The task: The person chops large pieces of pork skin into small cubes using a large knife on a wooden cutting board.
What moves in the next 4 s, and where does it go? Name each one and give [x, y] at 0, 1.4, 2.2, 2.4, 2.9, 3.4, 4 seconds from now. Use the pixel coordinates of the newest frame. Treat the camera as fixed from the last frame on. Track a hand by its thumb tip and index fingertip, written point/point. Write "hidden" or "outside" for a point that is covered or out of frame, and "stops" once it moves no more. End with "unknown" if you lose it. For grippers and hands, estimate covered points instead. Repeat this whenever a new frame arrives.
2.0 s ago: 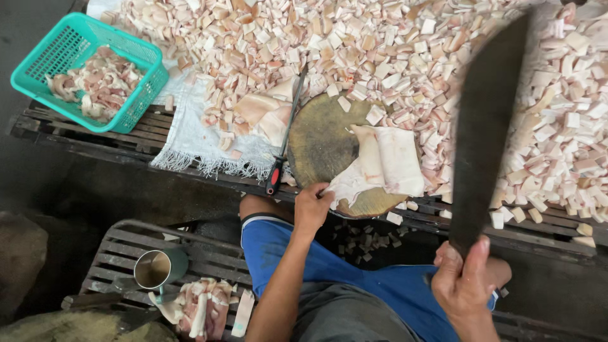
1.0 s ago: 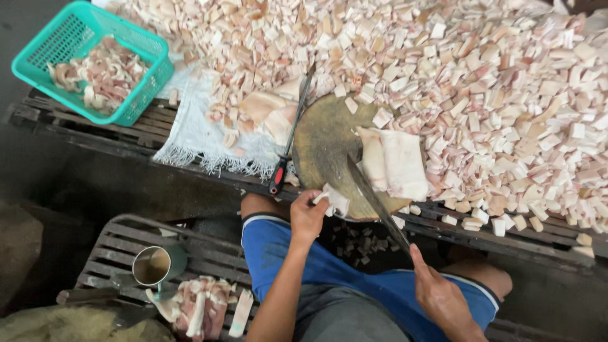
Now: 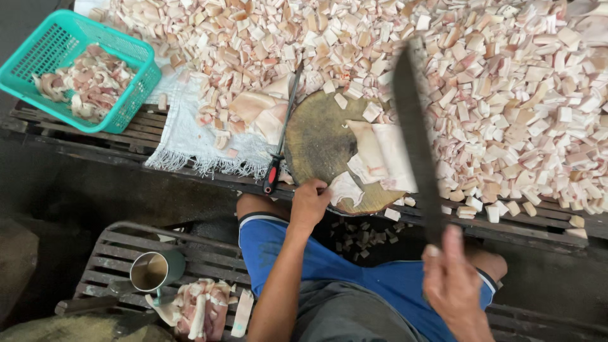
large machete-like knife: [418, 143] [350, 186] [379, 156] [421, 156] [375, 187] [420, 181] [414, 189]
left hand: [330, 188]/[325, 186] [328, 201]/[335, 193] [329, 203]/[329, 195] [328, 201]/[325, 193] [342, 204]/[339, 194] [339, 176]/[335, 165] [331, 161]/[331, 145]
right hand: [427, 252]/[445, 227] [386, 252]/[386, 222] [412, 255]/[422, 227] [410, 256]/[424, 235] [401, 251]/[402, 219] [427, 253]/[438, 224] [424, 260]/[434, 234]

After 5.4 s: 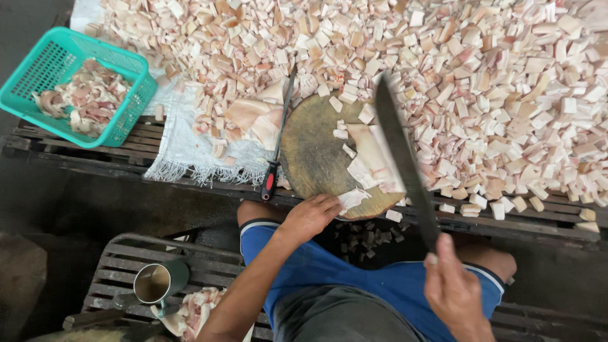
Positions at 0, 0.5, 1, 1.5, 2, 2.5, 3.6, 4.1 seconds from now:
large machete-like knife: [407, 161] [396, 180] [371, 188] [446, 169] [436, 195] [365, 233] [353, 183] [362, 156]
short strip of pork skin: [352, 199] [347, 203] [340, 206] hidden hidden hidden hidden hidden
large pork skin flap with a pink patch: [368, 150] [368, 150] [368, 150] [368, 150] [379, 148] [407, 90] [352, 179] [346, 183]
left hand: [329, 218]/[339, 206] [328, 217]/[337, 208] [326, 218]/[333, 210] [359, 175]/[351, 164] [372, 150]/[363, 145] [399, 56]/[389, 60] [319, 193]/[312, 189] [321, 193]/[312, 188]
right hand: [430, 259]/[443, 243] [426, 268]/[435, 240] [412, 266]/[412, 237] [449, 262]/[467, 233] [443, 275]/[457, 248] [418, 305]/[412, 271] [384, 254]/[388, 222] [404, 248]/[414, 219]

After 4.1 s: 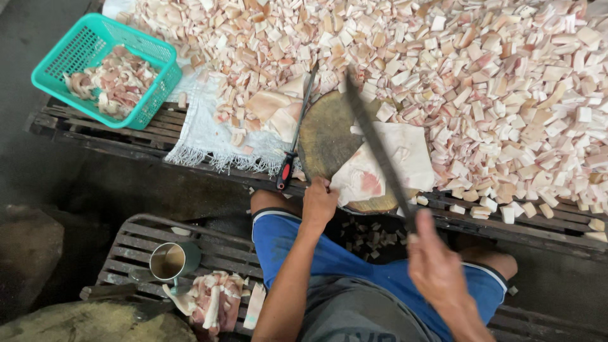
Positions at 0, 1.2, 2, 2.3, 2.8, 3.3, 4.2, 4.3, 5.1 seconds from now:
large machete-like knife: [378, 152] [357, 180] [383, 192] [393, 176] [371, 186] [375, 183] [399, 168] [417, 156] [417, 180]
large pork skin flap with a pink patch: [361, 177] [379, 163] [379, 163] [398, 153] [382, 147] stops
small white piece of pork skin: hidden [341, 200] [353, 193] [369, 188] [357, 193] [357, 189] [352, 194] [351, 193] [347, 201]
left hand: [334, 188]/[326, 184] [337, 198]/[337, 201] [353, 184]/[351, 178] [369, 197]/[364, 182] [338, 205]/[348, 192] [339, 207]/[348, 198] [336, 206]/[343, 198] [336, 205]/[343, 199] [353, 166]/[352, 153]
right hand: [415, 243]/[427, 214] [391, 244]/[393, 215] [428, 263]/[424, 233] [428, 245]/[429, 217] [404, 254]/[405, 223] [415, 260]/[415, 230] [428, 255]/[438, 224] [439, 258]/[457, 232] [431, 248]/[439, 220]

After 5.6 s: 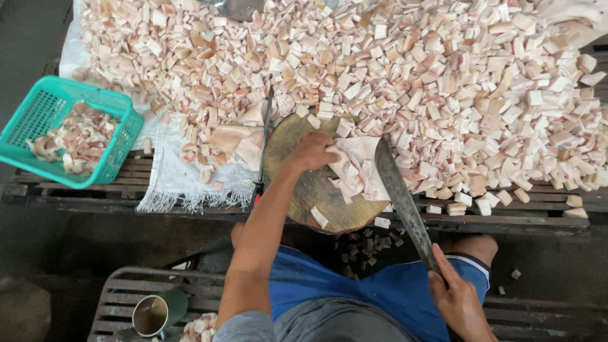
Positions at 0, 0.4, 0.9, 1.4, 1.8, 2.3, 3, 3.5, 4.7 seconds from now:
large machete-like knife: [405, 204] [345, 240] [379, 199] [353, 215] [373, 194] [368, 190] [334, 185] [327, 191] [456, 117]
large pork skin flap with a pink patch: [347, 169] [310, 115] [339, 185] [292, 165] [331, 196] [307, 203] [305, 203] [308, 200] [322, 193]
left hand: [335, 159]/[331, 147] [309, 116]/[311, 106] [318, 210]/[327, 196] [285, 159]/[289, 154] [324, 221]/[331, 210] [281, 209]/[278, 194] [290, 200]/[279, 188] [301, 203]/[295, 189] [310, 187]/[307, 179]
right hand: [431, 276]/[439, 246] [413, 302]/[400, 268] [415, 262]/[415, 230] [396, 280]/[396, 246] [408, 260]/[409, 228] [402, 258]/[403, 225] [386, 254]/[388, 223] [375, 261]/[367, 230] [410, 252]/[418, 230]

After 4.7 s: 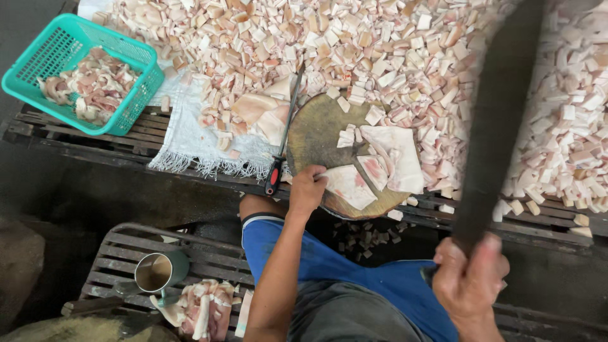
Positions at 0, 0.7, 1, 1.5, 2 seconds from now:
large machete-like knife: [496, 123] [371, 175] [362, 185] [354, 194] [343, 193]
large pork skin flap with a pink patch: [348, 184] [344, 190] [333, 207] stops
left hand: [326, 178]/[324, 170] [328, 198]/[329, 188] [322, 228]/[319, 219] [328, 228]/[325, 221] [330, 225]/[327, 219]
right hand: [428, 252]/[441, 232] [402, 241]/[404, 212] [393, 254]/[396, 224] [395, 263]/[394, 234] [388, 258]/[385, 231]

